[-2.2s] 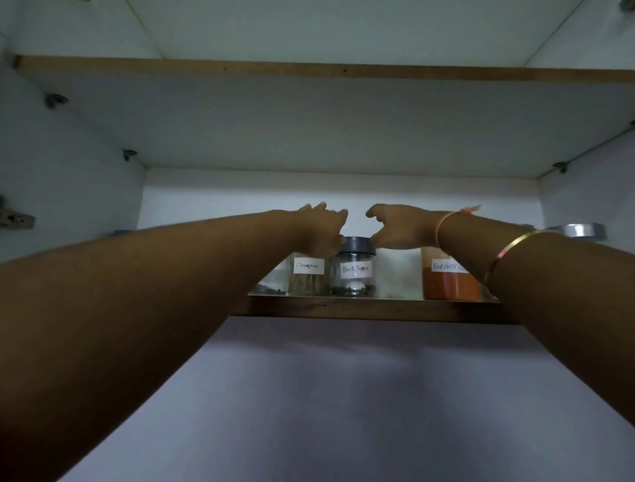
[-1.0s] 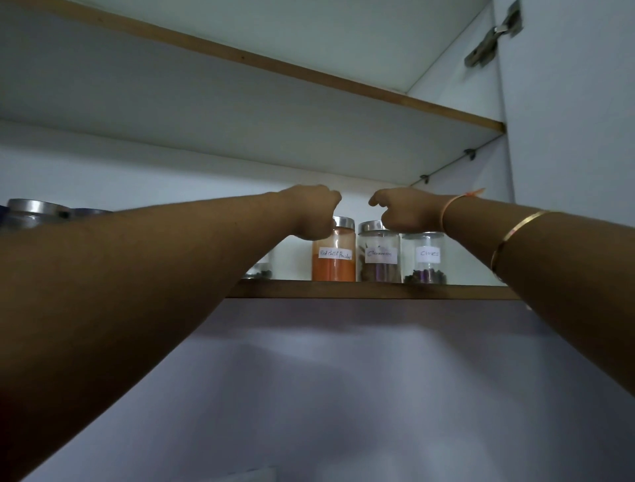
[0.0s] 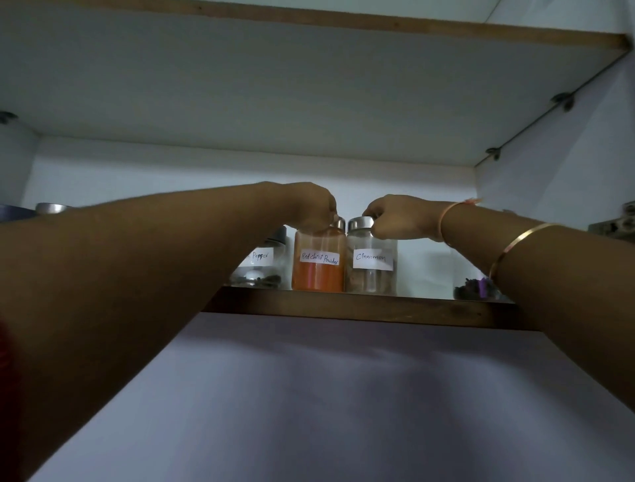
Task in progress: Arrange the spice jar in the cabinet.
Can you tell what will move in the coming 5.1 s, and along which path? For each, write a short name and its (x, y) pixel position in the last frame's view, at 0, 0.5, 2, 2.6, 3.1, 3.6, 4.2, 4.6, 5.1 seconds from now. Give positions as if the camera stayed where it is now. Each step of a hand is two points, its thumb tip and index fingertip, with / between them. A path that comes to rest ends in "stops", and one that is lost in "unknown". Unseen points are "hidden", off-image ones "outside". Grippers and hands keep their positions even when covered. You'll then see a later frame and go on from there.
cinnamon jar with steel lid: (372, 256) (355, 258) stops
cloves jar with steel lid: (478, 266) (478, 266) (478, 266) (469, 257) (449, 258) (430, 258) (438, 262) (411, 257) (400, 260)
left hand: (335, 213)/(329, 214) (314, 226)/(309, 227) (499, 296)/(455, 301) (491, 307)/(457, 316) (491, 307)/(454, 311) (488, 305)/(457, 312) (485, 305)/(454, 312) (488, 307)/(457, 314) (477, 306)/(446, 293)
right hand: (366, 226)/(363, 218) (362, 248)/(350, 227) (458, 220)/(437, 198) (449, 223)/(445, 218) unknown

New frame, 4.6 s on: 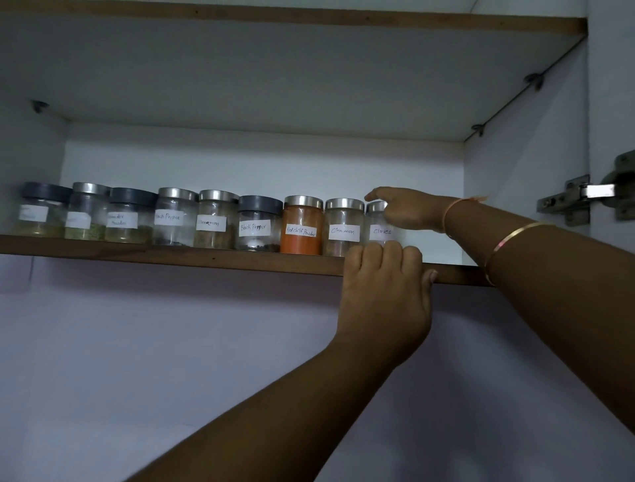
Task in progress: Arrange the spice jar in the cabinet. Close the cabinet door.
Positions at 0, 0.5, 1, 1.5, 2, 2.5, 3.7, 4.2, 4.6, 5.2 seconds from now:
wooden cabinet door with white inside: (613, 114) (613, 114) (613, 114) (613, 114) (613, 114) hidden hidden hidden outside (348, 8)
left hand: (424, 267)/(404, 273) (413, 266)/(398, 257) (370, 255)/(364, 252) outside/(621, 136) unknown
right hand: (384, 211)/(368, 197) (372, 215)/(358, 191) (370, 162)/(354, 126) unknown

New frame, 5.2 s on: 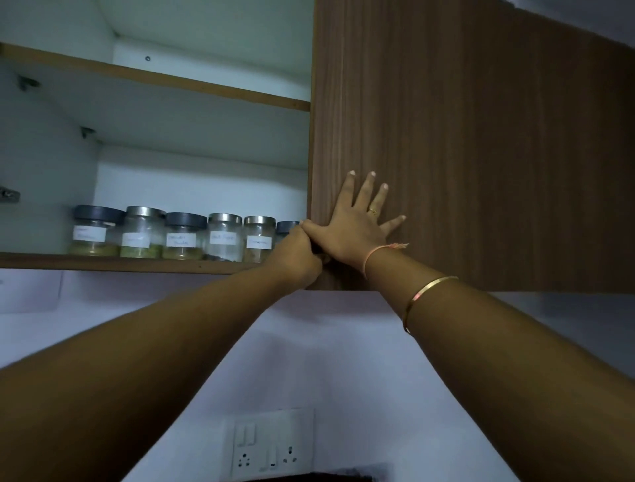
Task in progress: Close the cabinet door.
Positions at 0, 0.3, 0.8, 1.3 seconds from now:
wooden cabinet door with white inside: (415, 139) (391, 158) (390, 169) (406, 150)
left hand: (326, 253)/(313, 236) (317, 254)/(306, 239) (316, 257)/(298, 235) (309, 228)/(284, 176)
right hand: (302, 218)/(354, 168) (293, 222)/(341, 178) (293, 223)/(334, 181) (320, 221)/(335, 176)

